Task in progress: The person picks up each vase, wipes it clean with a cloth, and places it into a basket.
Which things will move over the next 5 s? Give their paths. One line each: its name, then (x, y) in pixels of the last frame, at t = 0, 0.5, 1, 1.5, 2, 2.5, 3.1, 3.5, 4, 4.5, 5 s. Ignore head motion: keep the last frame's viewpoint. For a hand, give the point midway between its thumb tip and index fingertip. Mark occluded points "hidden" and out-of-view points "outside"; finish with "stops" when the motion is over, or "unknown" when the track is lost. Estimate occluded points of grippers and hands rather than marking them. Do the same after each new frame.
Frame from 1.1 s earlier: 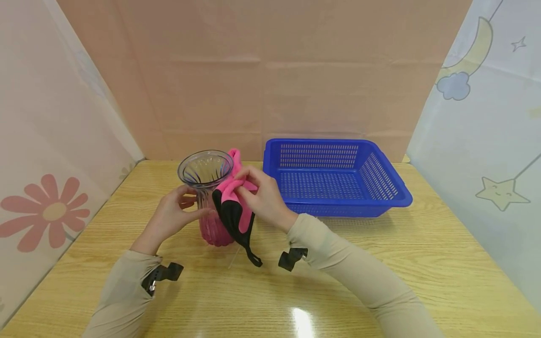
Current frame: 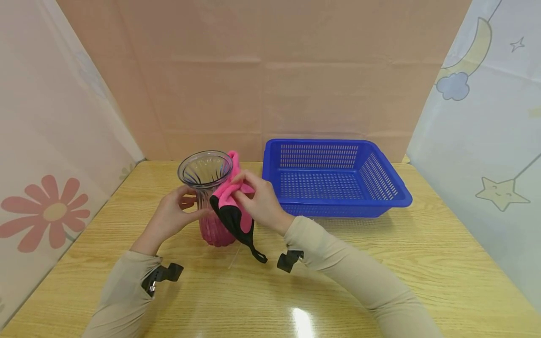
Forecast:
pink and black cloth: (234, 205) (235, 214) (240, 219) (242, 225) (241, 225) (236, 215) (235, 208) (235, 207) (236, 201) (235, 201) (235, 206)
right hand: (234, 190) (232, 198) (236, 205) (240, 211) (240, 209) (236, 199) (235, 191) (237, 188) (238, 183) (238, 183) (235, 189)

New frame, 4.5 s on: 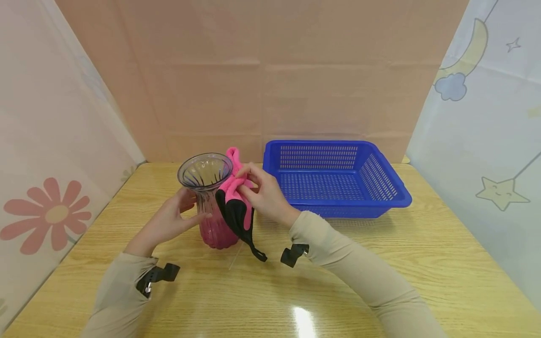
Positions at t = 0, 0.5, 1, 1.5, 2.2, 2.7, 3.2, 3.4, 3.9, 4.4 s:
pink and black cloth: (236, 202) (235, 206) (235, 213) (237, 217) (240, 221) (242, 224) (243, 226) (243, 226) (241, 224) (238, 219)
right hand: (239, 184) (236, 190) (232, 197) (234, 202) (238, 207) (239, 210) (240, 212) (241, 212) (240, 209) (237, 204)

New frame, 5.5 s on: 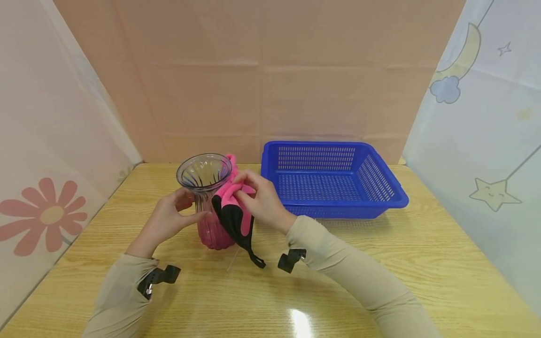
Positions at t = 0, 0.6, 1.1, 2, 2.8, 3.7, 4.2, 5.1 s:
pink and black cloth: (233, 208) (233, 208) (233, 214) (238, 223) (242, 228) (244, 231) (240, 227) (234, 215)
right hand: (236, 190) (234, 190) (231, 197) (237, 207) (240, 214) (242, 218) (239, 211) (232, 197)

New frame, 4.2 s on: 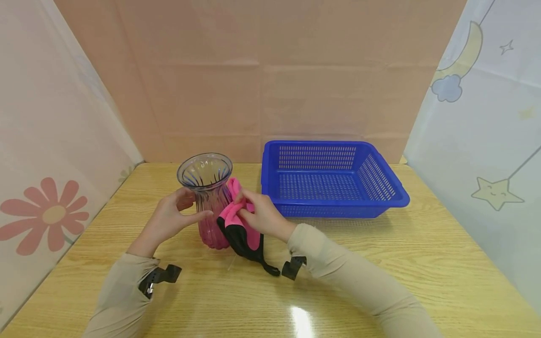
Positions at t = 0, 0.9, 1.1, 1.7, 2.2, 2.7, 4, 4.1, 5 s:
pink and black cloth: (241, 226) (235, 214) (234, 212) (234, 205) (236, 196) (235, 198) (234, 212) (234, 213) (239, 222)
right hand: (240, 210) (233, 197) (234, 195) (236, 187) (242, 179) (241, 181) (232, 196) (231, 197) (237, 206)

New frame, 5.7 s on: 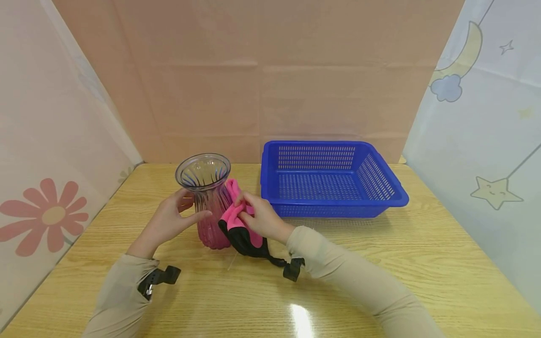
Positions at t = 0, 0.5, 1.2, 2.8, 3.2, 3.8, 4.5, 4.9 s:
pink and black cloth: (242, 226) (241, 226) (235, 215) (234, 198) (234, 200) (233, 204) (233, 211) (234, 214)
right hand: (240, 212) (239, 211) (234, 196) (239, 182) (237, 183) (235, 187) (232, 193) (232, 198)

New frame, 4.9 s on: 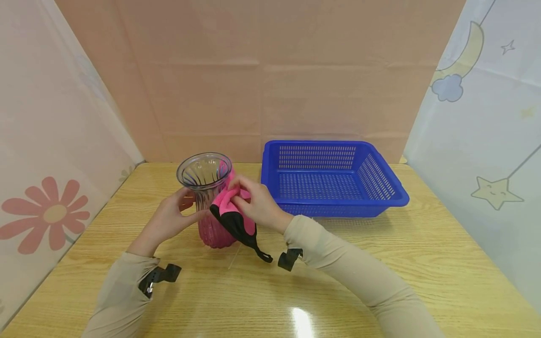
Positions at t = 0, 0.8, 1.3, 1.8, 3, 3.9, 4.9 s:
pink and black cloth: (235, 213) (239, 220) (242, 224) (244, 226) (235, 211) (236, 203) (234, 203)
right hand: (233, 197) (238, 205) (240, 209) (241, 212) (234, 194) (238, 184) (237, 185)

